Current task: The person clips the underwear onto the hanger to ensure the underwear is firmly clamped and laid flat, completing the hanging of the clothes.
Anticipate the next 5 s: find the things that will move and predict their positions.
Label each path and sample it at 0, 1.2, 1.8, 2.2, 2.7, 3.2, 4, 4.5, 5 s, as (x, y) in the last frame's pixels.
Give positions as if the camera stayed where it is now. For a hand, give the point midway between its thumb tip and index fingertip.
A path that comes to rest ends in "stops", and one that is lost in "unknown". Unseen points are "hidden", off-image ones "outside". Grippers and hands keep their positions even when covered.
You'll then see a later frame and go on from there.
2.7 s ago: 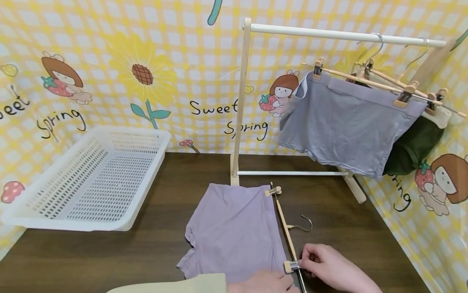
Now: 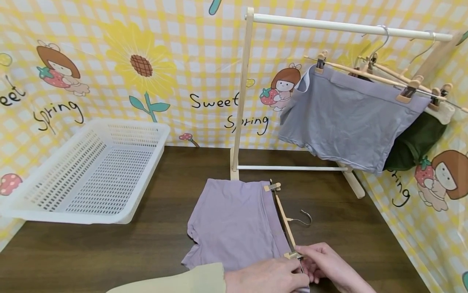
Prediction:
mauve boxer briefs: (238, 228) (240, 229) (245, 230) (258, 225) (270, 219) (275, 219) (281, 185) (283, 170) (289, 135)
wooden clip hanger: (285, 221) (291, 217) (290, 212) (293, 200) (291, 187) (289, 172) (294, 148) (295, 133) (306, 89)
left hand: (291, 288) (296, 279) (286, 283) (282, 279) (270, 246) (252, 188) (238, 90) stops
right hand: (289, 256) (282, 211) (278, 203) (281, 192) (279, 178) (277, 164) (285, 140) (285, 124) (295, 81)

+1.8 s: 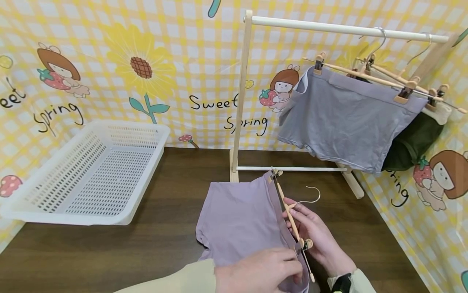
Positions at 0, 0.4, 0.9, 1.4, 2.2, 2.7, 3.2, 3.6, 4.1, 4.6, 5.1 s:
mauve boxer briefs: (245, 230) (258, 226) (270, 220) (274, 219) (280, 185) (282, 170) (288, 136) (293, 114) (285, 113) (282, 115) (280, 116)
wooden clip hanger: (289, 212) (292, 201) (290, 188) (288, 172) (293, 148) (293, 134) (304, 90) (305, 61) (298, 60) (294, 65) (290, 70)
left hand: (285, 283) (282, 279) (269, 247) (252, 189) (237, 92) stops
right hand: (277, 204) (280, 192) (278, 179) (276, 165) (284, 140) (284, 125) (293, 82) (293, 56) (284, 56) unknown

